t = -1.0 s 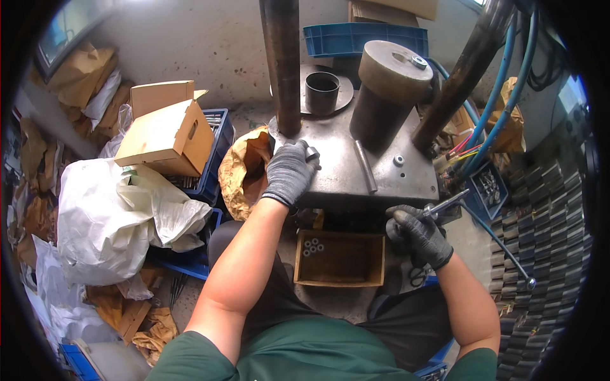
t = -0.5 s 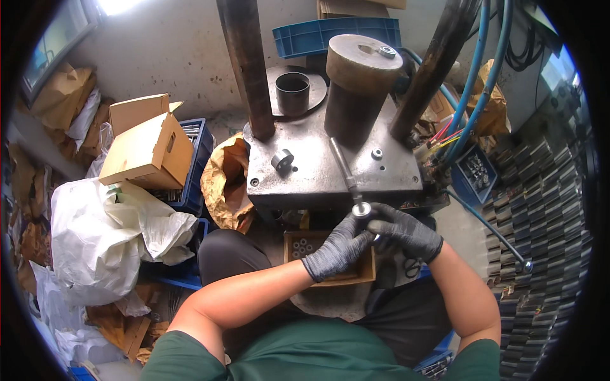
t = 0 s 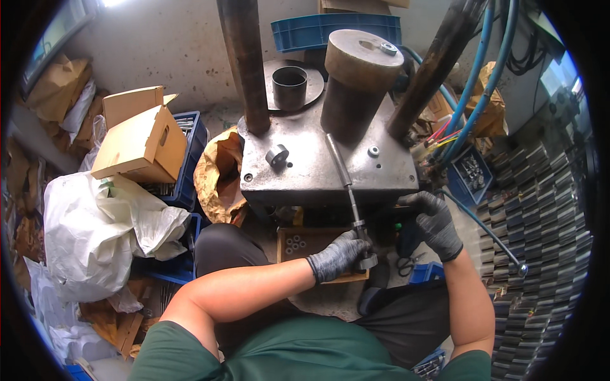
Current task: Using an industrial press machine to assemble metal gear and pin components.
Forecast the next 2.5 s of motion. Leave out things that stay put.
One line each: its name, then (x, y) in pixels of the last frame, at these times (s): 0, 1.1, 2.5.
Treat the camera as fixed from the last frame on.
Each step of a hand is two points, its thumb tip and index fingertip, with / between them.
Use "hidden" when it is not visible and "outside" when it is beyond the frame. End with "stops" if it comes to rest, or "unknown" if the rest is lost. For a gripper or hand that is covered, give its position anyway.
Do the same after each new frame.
long steel pin with gear assembly: (359, 225) (325, 127) outside
left hand: (370, 241)/(369, 242) (347, 161)/(348, 149) (376, 22)/(371, 24)
right hand: (418, 219)/(407, 200) (383, 239)/(377, 235) (430, 252)/(428, 237)

